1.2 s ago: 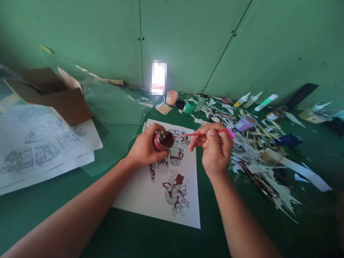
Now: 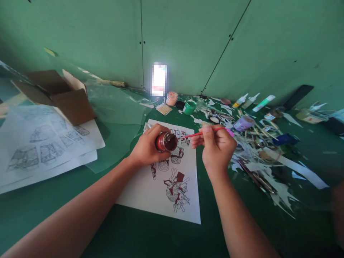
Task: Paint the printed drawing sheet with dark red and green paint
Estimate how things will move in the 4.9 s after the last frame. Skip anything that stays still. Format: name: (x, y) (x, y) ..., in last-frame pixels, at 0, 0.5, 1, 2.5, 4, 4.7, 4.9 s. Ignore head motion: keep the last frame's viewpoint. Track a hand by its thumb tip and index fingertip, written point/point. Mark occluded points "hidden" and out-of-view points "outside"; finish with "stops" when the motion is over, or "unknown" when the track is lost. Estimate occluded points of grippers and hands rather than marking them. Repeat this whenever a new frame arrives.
dark red paint jar: (167, 142) (166, 140) (162, 135) (164, 131) stops
thin red paintbrush: (198, 134) (203, 135) (208, 136) (204, 196) stops
left hand: (167, 151)/(168, 135) (166, 150)/(167, 134) (166, 143)/(161, 128) (171, 142)/(164, 128) stops
right hand: (206, 124)/(202, 134) (212, 128)/(204, 136) (217, 129)/(212, 137) (189, 181)/(190, 192) (190, 180)/(191, 192) stops

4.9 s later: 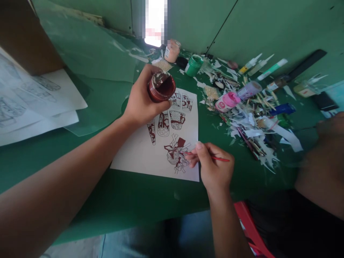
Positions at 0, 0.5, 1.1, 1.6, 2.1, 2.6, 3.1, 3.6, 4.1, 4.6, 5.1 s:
dark red paint jar: (161, 87) (162, 87) (164, 91) (169, 100) (176, 108) (180, 106) (181, 75) (217, 66) stops
thin red paintbrush: (207, 157) (206, 158) (214, 152) (219, 146) (224, 130) (236, 134) (252, 115) (267, 117) (324, 122) (289, 107) (268, 109)
left hand: (169, 105)/(162, 81) (169, 105)/(163, 82) (168, 108)/(167, 82) (169, 112)/(175, 89) (174, 120)/(184, 96) (177, 117)/(186, 93) (183, 89)/(180, 56) (213, 73)/(222, 49) (226, 44)/(248, 26) (154, 59)/(139, 57) (107, 93)/(98, 84)
right hand: (193, 142)/(191, 155) (191, 144)/(190, 154) (223, 139)/(210, 151) (243, 143)/(220, 146) (247, 124)/(222, 132) (266, 119)/(236, 132) (270, 103)/(244, 116) (285, 106)/(257, 118) outside/(316, 120) (302, 91)/(282, 104) (262, 103)/(261, 105)

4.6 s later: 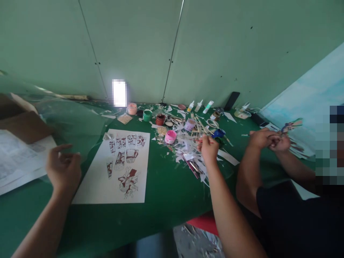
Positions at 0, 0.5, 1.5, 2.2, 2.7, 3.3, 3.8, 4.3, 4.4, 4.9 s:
green paint jar: (147, 115) (147, 115) (147, 115) (147, 115) (147, 115) (147, 115) (147, 115) (147, 115) (147, 114) (137, 111)
thin red paintbrush: (202, 142) (196, 143) (200, 141) (197, 147) (195, 148) (199, 138) (181, 159) (177, 156) stops
left hand: (89, 147)/(86, 145) (76, 157)/(72, 152) (75, 159)/(73, 153) (77, 159)/(68, 154) (76, 160)/(68, 154) (76, 159)/(70, 155) (141, 143)/(142, 139) (147, 120)/(143, 110) (150, 120)/(141, 106) (143, 114)/(133, 106)
right hand: (203, 133)/(200, 140) (191, 139)/(193, 140) (193, 140)/(193, 139) (192, 141)/(195, 148) (188, 144)/(192, 150) (196, 135)/(199, 136) (183, 156)/(185, 163) (178, 155)/(179, 161) stops

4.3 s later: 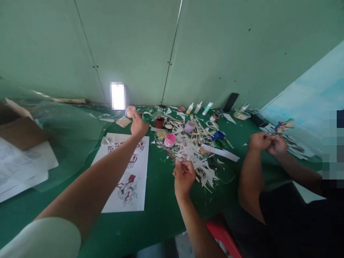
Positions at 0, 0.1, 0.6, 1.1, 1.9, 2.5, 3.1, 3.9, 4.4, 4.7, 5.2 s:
green paint jar: (146, 118) (147, 117) (135, 115) (88, 175) (67, 200) (59, 205) (55, 206) (36, 236) (43, 180) (62, 180) outside
thin red paintbrush: (177, 161) (177, 160) (177, 162) (159, 164) (139, 142) (138, 129) (155, 123) (130, 139) (149, 157) (150, 161) (142, 160)
printed drawing sheet with red-painted figures: (123, 172) (123, 172) (123, 172) (123, 172) (113, 187) (102, 191) (102, 191) (101, 192) (97, 201) (86, 216) (91, 212)
small pale paperweight: (106, 141) (106, 141) (106, 141) (106, 141) (106, 141) (124, 139) (144, 136) hidden hidden hidden hidden
left hand: (146, 124)/(141, 114) (149, 124)/(140, 109) (141, 118)/(132, 109) (110, 174)/(97, 163) (87, 198)/(77, 185) (81, 201)/(73, 190) (80, 202)/(74, 190) (72, 222)/(58, 215) (68, 173)/(55, 168) (84, 175)/(69, 168) (100, 255)/(93, 237)
right hand: (178, 160)/(179, 167) (178, 158)/(179, 166) (177, 160)/(179, 166) (154, 173)/(144, 166) (132, 154)/(125, 150) (130, 135)/(128, 137) (156, 132)/(151, 135) (131, 147)/(122, 146) (149, 169)/(140, 167) (145, 169)/(136, 167) (144, 166)/(130, 163)

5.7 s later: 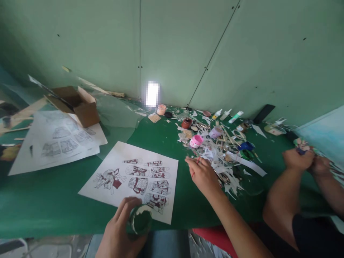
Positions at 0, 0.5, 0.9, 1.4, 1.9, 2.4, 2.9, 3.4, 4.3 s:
green paint jar: (140, 220) (142, 232) (138, 213) (136, 155) (144, 117) (153, 134) (158, 139) stops
thin red paintbrush: (193, 161) (186, 158) (191, 179) (186, 200) (179, 140) (183, 139) (171, 143) (172, 140) (173, 140)
printed drawing sheet with red-painted figures: (135, 179) (136, 181) (146, 182) (148, 167) stops
left hand: (140, 222)/(142, 206) (139, 235)/(141, 212) (141, 213)/(140, 197) (147, 160)/(136, 148) (154, 122)/(144, 114) (160, 140)/(152, 128) (160, 144)/(160, 132) stops
right hand: (191, 165)/(183, 160) (185, 166)/(172, 165) (191, 186)/(179, 186) (178, 205)/(168, 202) (191, 136)/(171, 137) (186, 133)/(183, 137) (183, 137)/(174, 146) (184, 133)/(175, 143) (185, 132)/(175, 144)

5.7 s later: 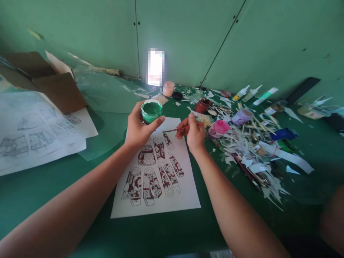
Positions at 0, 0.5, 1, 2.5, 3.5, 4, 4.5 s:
right hand: (192, 109)/(179, 129) (175, 112)/(177, 127) (173, 115)/(176, 128) (173, 115)/(175, 129) (174, 116)/(176, 130) (176, 114)/(177, 128) (179, 111)/(180, 126)

